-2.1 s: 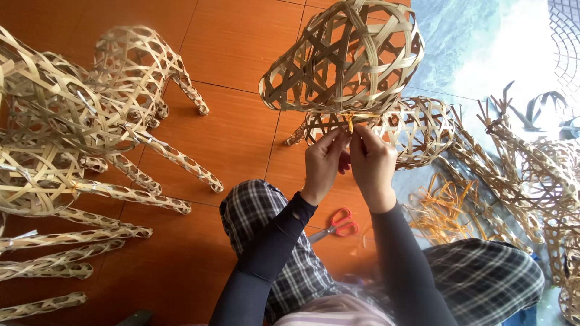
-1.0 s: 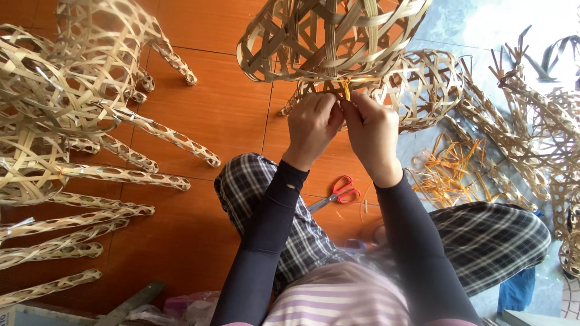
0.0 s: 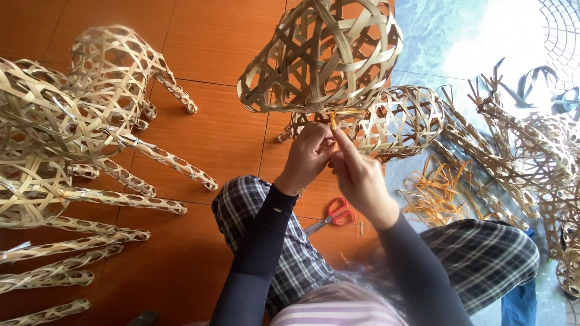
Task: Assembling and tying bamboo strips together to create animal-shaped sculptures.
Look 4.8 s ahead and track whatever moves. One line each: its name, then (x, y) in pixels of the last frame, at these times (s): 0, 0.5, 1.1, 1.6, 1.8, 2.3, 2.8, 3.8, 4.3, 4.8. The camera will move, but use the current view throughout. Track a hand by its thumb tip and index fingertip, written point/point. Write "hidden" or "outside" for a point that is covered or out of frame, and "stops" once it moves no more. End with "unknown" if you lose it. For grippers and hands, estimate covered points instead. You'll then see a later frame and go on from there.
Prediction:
woven bamboo animal sculpture with large head: (343, 91) (342, 95) (336, 101) (337, 101) (340, 101) (337, 104) (335, 102) (339, 107) (344, 110) (347, 117)
orange tying strip: (333, 125) (327, 161) (329, 170) (320, 178) (321, 175) (313, 173) (334, 171) (399, 191) (402, 188) (361, 153)
left hand: (337, 141)/(334, 137) (335, 148)/(330, 146) (332, 145)/(326, 139) (315, 147)/(311, 151) (326, 152)/(314, 160) (327, 156)/(330, 156) (332, 157)/(327, 152) (329, 152)/(329, 146) (328, 156)/(322, 143) (327, 164)/(324, 154)
right hand: (338, 158)/(337, 128) (341, 153)/(338, 147) (338, 150)/(335, 138) (346, 142)/(350, 147) (344, 139)/(353, 144) (342, 152)/(344, 154) (327, 166)/(335, 153) (333, 157)/(332, 151) (335, 157)/(334, 150) (336, 159)/(334, 156)

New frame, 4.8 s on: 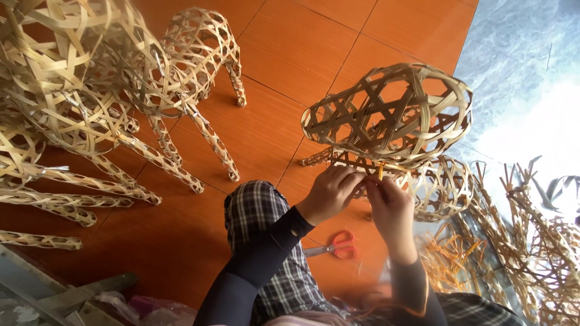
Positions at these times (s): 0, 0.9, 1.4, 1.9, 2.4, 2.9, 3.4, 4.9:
woven bamboo animal sculpture with large head: (395, 147) (395, 142) (393, 126) (394, 124) (389, 123) (396, 137) (386, 129) (400, 125)
red-handled scissors: (330, 247) (330, 247) (330, 247) (330, 247) (330, 247) (330, 247) (344, 242) (390, 217)
orange tying strip: (399, 186) (369, 176) (363, 159) (359, 156) (356, 156) (329, 221) (334, 217) (362, 166)
left hand: (361, 186)/(362, 175) (365, 180)/(357, 177) (361, 164)/(352, 164) (358, 163)/(350, 164) (355, 163)/(349, 163) (361, 173)/(357, 172) (358, 169)/(353, 169) (358, 170)/(353, 169)
right hand: (371, 184)/(370, 179) (316, 211)/(313, 206) (335, 228)/(325, 216) (327, 254)/(321, 244) (312, 257)/(307, 254) (339, 251)/(339, 254) (340, 247)/(343, 237) (382, 235)/(375, 225)

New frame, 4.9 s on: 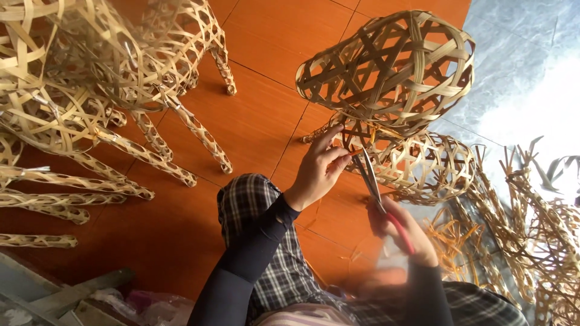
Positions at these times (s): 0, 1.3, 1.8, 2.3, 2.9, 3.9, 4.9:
woven bamboo animal sculpture with large head: (391, 113) (390, 125) (402, 132) (388, 125) (424, 128) (402, 130) (425, 116)
red-handled scissors: (379, 201) (364, 175) (343, 243) (334, 245) stops
orange tying strip: (353, 156) (320, 207) (302, 189) (302, 183) (311, 197) (319, 195) (321, 192)
left hand: (349, 159)/(345, 159) (350, 162)/(352, 160) (317, 139)/(312, 139) (324, 134)/(293, 99) (349, 159)/(348, 132) (346, 150)/(341, 135) (350, 156)/(349, 117)
right hand: (375, 223)/(368, 214) (374, 181)/(349, 176) (334, 258)/(332, 246) (324, 181)/(353, 167) (374, 179)/(376, 174) (386, 175)/(394, 165) (518, 125)/(537, 80)

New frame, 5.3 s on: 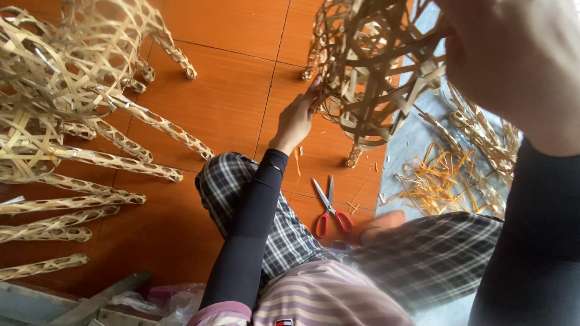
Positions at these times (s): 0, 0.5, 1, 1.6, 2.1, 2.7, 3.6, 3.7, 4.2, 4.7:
woven bamboo animal sculpture with large head: (367, 63) (389, 61) (335, 43) (327, 32) (326, 37) (338, 45) (342, 56) (334, 52) (306, 42) (296, 43)
orange tying strip: (297, 163) (300, 165) (309, 146) (322, 136) (342, 129) (357, 107) (350, 161) (336, 160) (329, 165) (329, 170)
left hand: (310, 108)/(316, 77) (316, 115)/(317, 97) (321, 119)/(312, 118) (324, 111)/(329, 111) (314, 78)/(326, 82) (333, 89)/(346, 84) (329, 136)/(306, 114) (331, 129)/(303, 107) (266, 112)/(247, 89) (308, 146)/(300, 134)
right hand: (454, 33)/(439, 19) (383, 130)/(375, 127) (316, 144)/(312, 131) (322, 134)/(317, 134) (345, 132)/(343, 132) (358, 111)/(359, 111) (353, 169)/(354, 166) (339, 172)/(340, 166) (329, 171)/(330, 163) (324, 176)/(325, 166)

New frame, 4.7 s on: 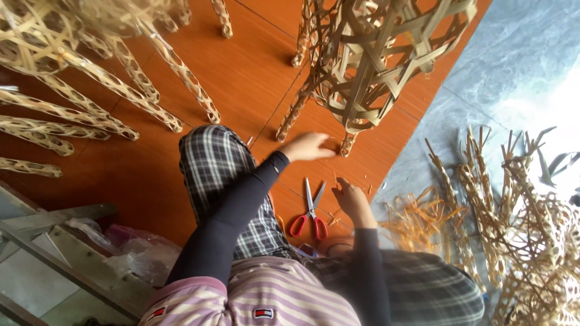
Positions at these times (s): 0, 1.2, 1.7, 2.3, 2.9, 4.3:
woven bamboo animal sculpture with large head: (367, 54) (284, 37) (274, 118) (298, 91) (333, 65) (232, 4)
left hand: (332, 154)/(329, 139) (279, 85)/(284, 91) (232, 107)/(245, 111) (257, 101)/(281, 96) (317, 103)/(326, 112) (248, 57)/(259, 53)
right hand: (333, 188)/(337, 178) (392, 190)/(389, 180) (444, 199)/(454, 192) (440, 181)/(453, 174) (408, 186)/(413, 181) (348, 181)/(345, 180)

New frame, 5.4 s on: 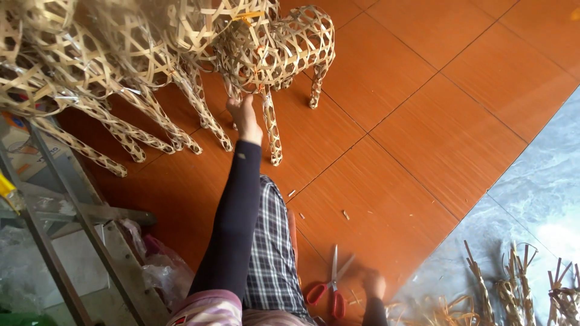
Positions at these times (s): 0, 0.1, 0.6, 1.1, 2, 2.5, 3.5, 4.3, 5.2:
small woven bamboo animal body: hidden hidden hidden outside outside outside (479, 177) (427, 159) (420, 155)
left hand: (250, 95)/(232, 96) (269, 111)/(261, 105) (364, 154)/(365, 157) (368, 158)/(372, 158) (349, 157)/(350, 156) (341, 174)/(344, 168) (395, 213)/(411, 200) (384, 221)/(397, 206) (379, 211)/(374, 211)
right hand: (362, 275)/(363, 272) (362, 274)/(365, 271) (378, 263)/(389, 263) (448, 286)/(457, 278) outside outside (458, 231)/(459, 233) (372, 226)/(403, 206) (372, 227)/(395, 203)

